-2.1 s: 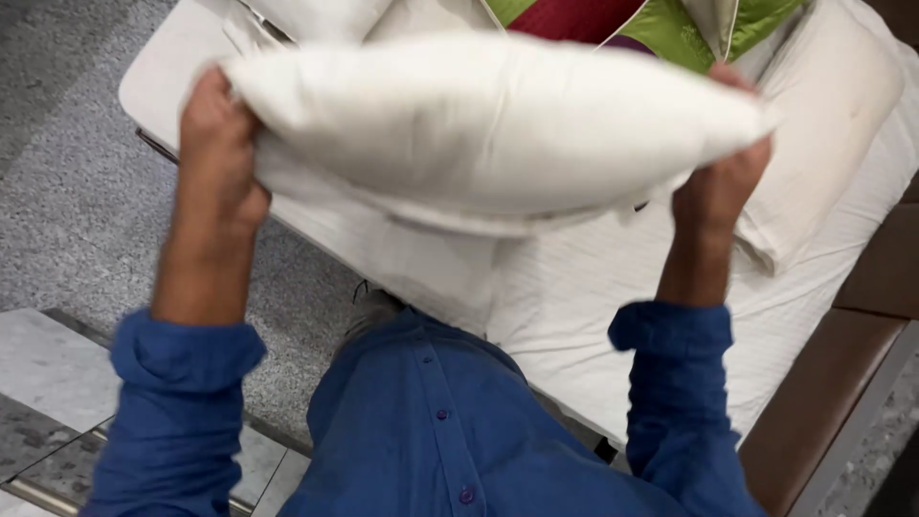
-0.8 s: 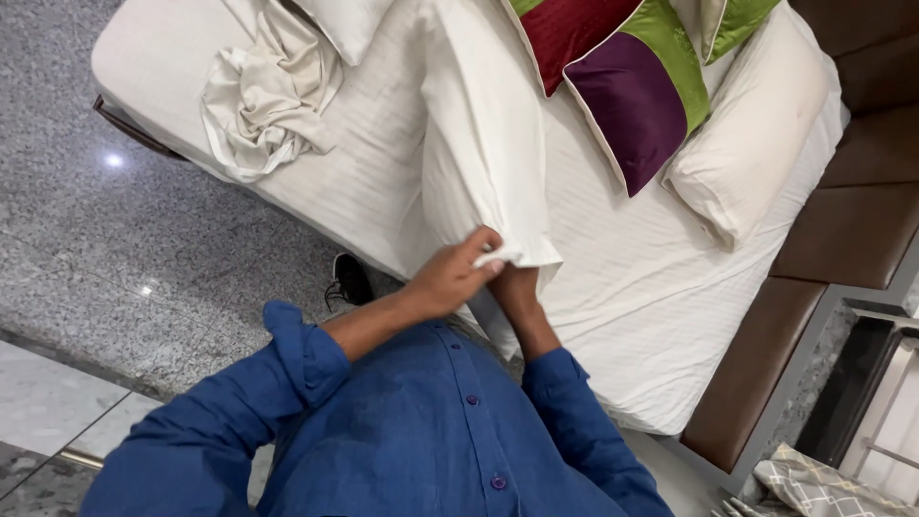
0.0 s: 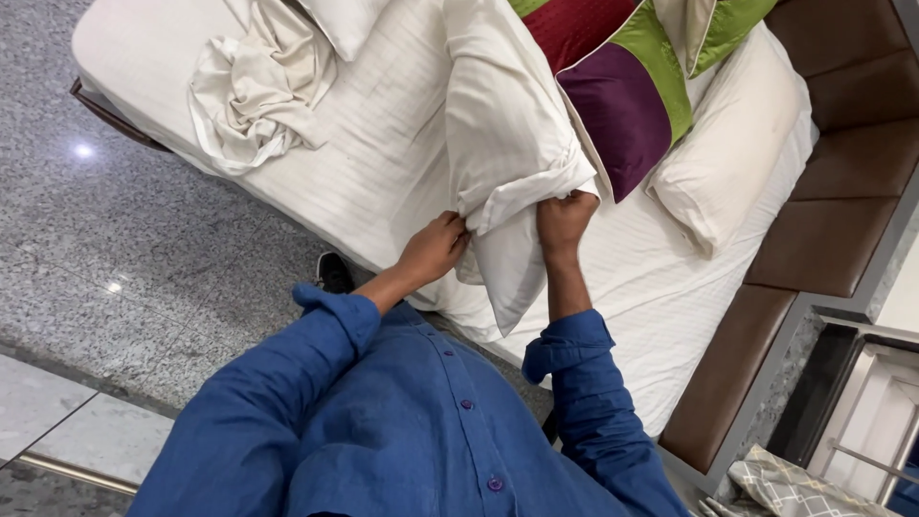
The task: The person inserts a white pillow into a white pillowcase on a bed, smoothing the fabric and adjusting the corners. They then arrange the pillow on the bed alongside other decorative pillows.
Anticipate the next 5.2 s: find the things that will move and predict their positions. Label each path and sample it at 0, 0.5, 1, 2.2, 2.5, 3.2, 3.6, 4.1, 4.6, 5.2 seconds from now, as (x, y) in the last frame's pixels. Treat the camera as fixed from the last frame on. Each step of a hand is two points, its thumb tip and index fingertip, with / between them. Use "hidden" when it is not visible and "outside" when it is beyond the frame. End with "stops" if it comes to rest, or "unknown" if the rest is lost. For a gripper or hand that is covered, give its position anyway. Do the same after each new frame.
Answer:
white pillow in striped white pillowcase: (510, 144) (495, 139) (464, 126) (465, 107) (382, 131) (376, 140) (386, 141) (384, 172) (398, 147) (408, 147)
left hand: (470, 241)/(467, 230) (451, 256)/(458, 246) (392, 210)/(405, 218) (458, 236)/(450, 211) (401, 240)/(393, 227) (395, 254)/(389, 243) (406, 262)/(403, 255) (307, 290)/(313, 289) (260, 246)/(259, 247) (282, 195)/(269, 206)
right hand: (549, 184)/(550, 173) (538, 158)/(538, 157) (461, 120)/(476, 104) (485, 89)/(528, 56) (424, 211)/(452, 182) (416, 239)/(409, 237) (392, 284)/(376, 258) (402, 288)/(394, 270) (412, 203)/(416, 162) (485, 69)/(516, 72)

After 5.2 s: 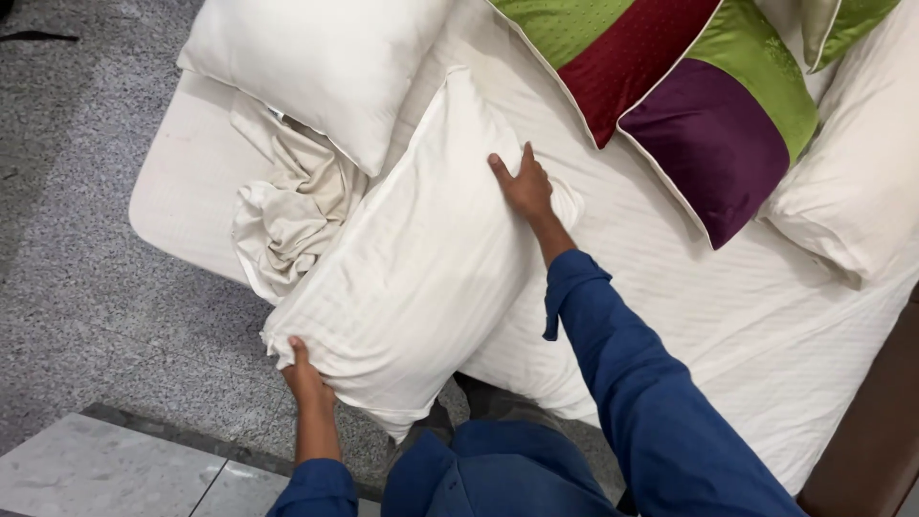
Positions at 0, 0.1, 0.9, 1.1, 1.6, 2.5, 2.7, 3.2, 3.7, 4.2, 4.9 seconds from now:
white pillow in striped white pillowcase: (416, 258) (421, 261) (510, 270) (512, 270) (530, 291) (524, 327) (509, 316) (484, 316) (494, 301) (526, 288) (531, 304)
left hand: (296, 336)/(290, 338) (286, 332)/(284, 329) (377, 359)/(374, 350) (374, 363)/(370, 354) (484, 393)/(475, 365) (436, 339)/(414, 308) (417, 343)/(422, 316) (330, 379)/(351, 360) (343, 395)/(339, 392) (476, 384)/(452, 349) (446, 350)/(388, 342)
right hand: (491, 157)/(532, 142) (498, 153)/(522, 150) (699, 301)/(663, 289) (679, 308)/(663, 302) (474, 312)/(483, 278) (409, 375)/(412, 337) (363, 434)/(381, 362) (422, 374)/(421, 326) (522, 319)/(540, 278) (599, 229)/(625, 205) (645, 279)/(645, 280)

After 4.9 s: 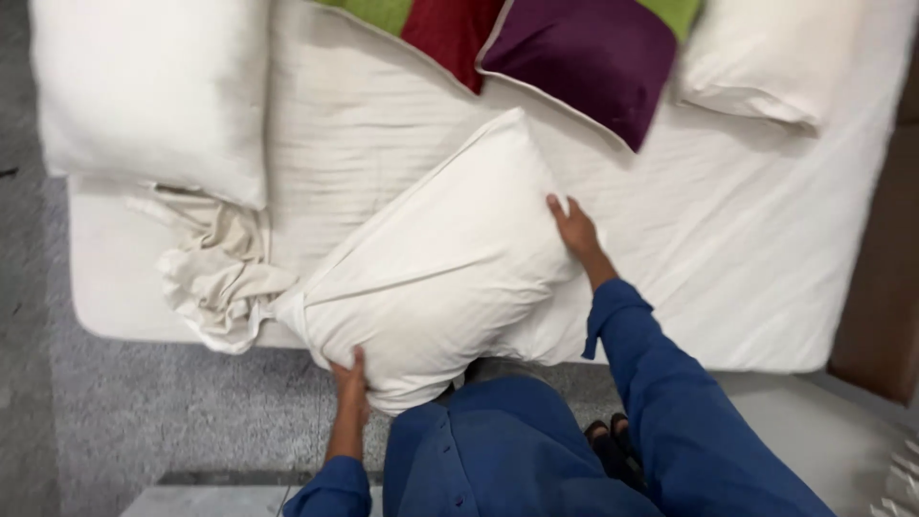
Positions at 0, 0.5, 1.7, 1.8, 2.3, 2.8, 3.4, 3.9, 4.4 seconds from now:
white pillow in striped white pillowcase: (438, 266) (442, 342) (845, 285) (903, 284) outside (884, 199) outside outside outside
left hand: (371, 336)/(323, 344) (316, 312)/(314, 315) (747, 159)/(727, 161) (840, 136)/(815, 143) outside (915, 116)/(903, 88) (875, 271)/(817, 226) (805, 306)/(774, 286) (828, 298)/(819, 277)
right hand: (549, 199)/(565, 197) (573, 320)/(568, 328) (849, 400)/(804, 376) (871, 400)/(836, 378) (780, 373)/(784, 365) (769, 331)/(759, 324) (870, 311)/(896, 288) (872, 281)/(911, 261) (857, 279)/(894, 261)

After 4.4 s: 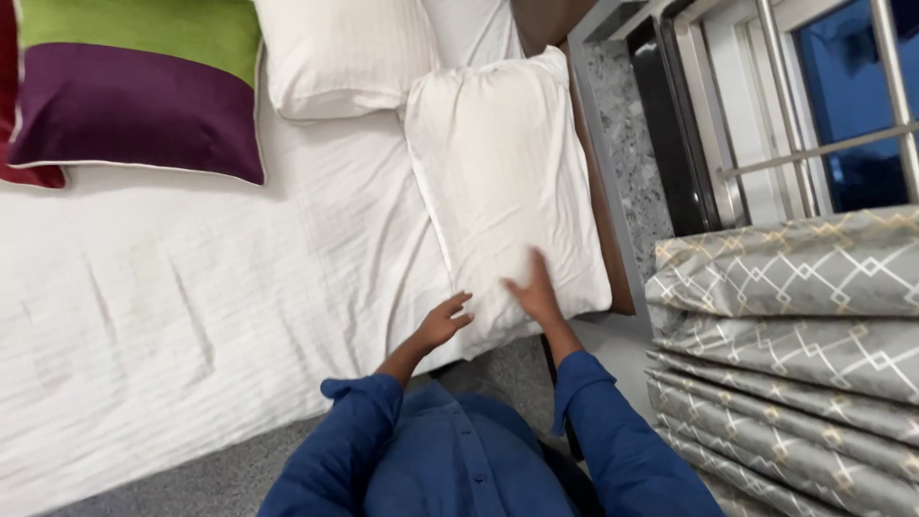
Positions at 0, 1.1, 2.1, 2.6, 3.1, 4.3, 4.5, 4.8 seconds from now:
white pillow in striped white pillowcase: (503, 198) (503, 198) (503, 198) (503, 198) (503, 198) (541, 166) (534, 177) (537, 181)
cream striped pillow: (345, 50) (345, 50) outside (453, 8) outside stops
left hand: (471, 315)/(469, 292) (315, 143)/(268, 155) (329, 153)/(256, 155) (325, 147)/(250, 150) (319, 131)/(245, 140) (480, 199)/(466, 205) (479, 235)/(467, 238) (482, 291)/(473, 285)
right hand: (503, 280)/(534, 248) (375, 53)/(403, 49) outside outside (514, 180)/(542, 162) (576, 163)/(612, 139) (526, 162)/(549, 119) (501, 295)/(487, 272)

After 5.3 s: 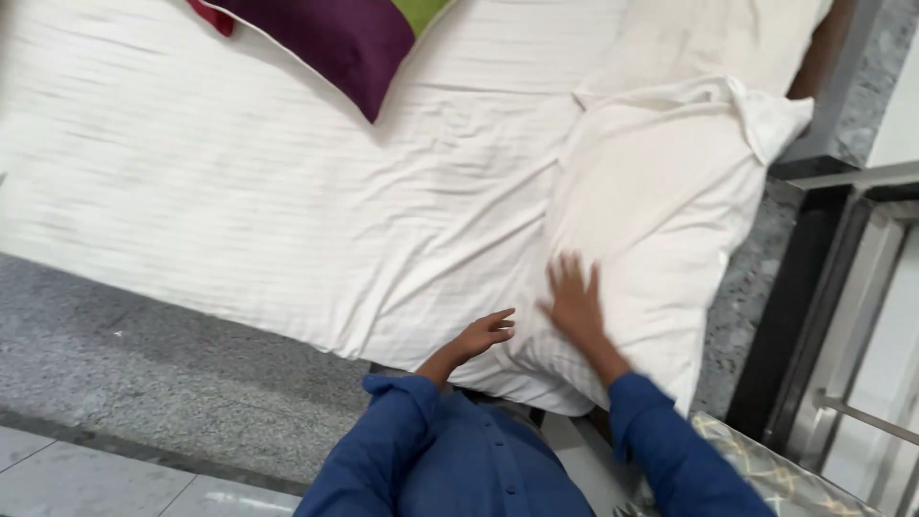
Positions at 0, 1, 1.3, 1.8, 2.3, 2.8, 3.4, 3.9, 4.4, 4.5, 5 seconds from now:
purple and green cushion: (345, 36) (345, 36) (291, 23) (349, 30) outside outside outside (626, 8) stops
left hand: (510, 332)/(512, 308) (250, 35)/(233, 38) (272, 71)/(253, 62) (297, 90)/(252, 70) (316, 95)/(258, 78) (312, 91)/(251, 75) (313, 97)/(256, 71) (321, 92)/(267, 68) (324, 93)/(276, 71) (324, 96)/(277, 74) (316, 107)/(290, 87)
right hand: (537, 300)/(551, 261) (336, 55)/(373, 74) (288, 7)/(320, 31) outside outside outside outside outside outside outside (380, 122)/(388, 123)

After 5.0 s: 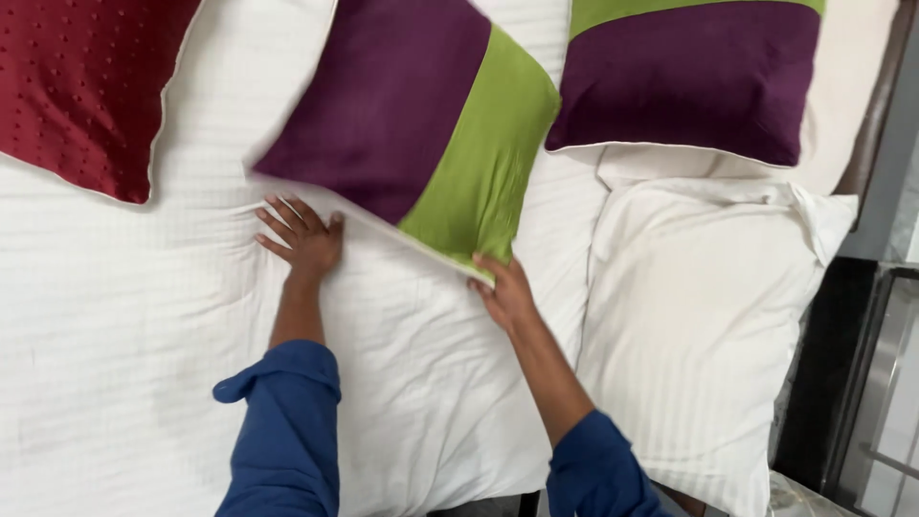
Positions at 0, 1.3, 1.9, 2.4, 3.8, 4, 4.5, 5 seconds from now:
purple and green cushion: (416, 122) (529, 386) (595, 337) (595, 326) (614, 240) stops
left hand: (343, 216)/(300, 195) (468, 454)/(470, 424) (592, 448)/(557, 402) outside/(493, 493) outside outside outside outside
right hand: (480, 251)/(482, 246) (634, 510)/(637, 478) (664, 469)/(674, 445) (645, 482)/(711, 459) outside/(307, 513) outside outside/(115, 508) outside

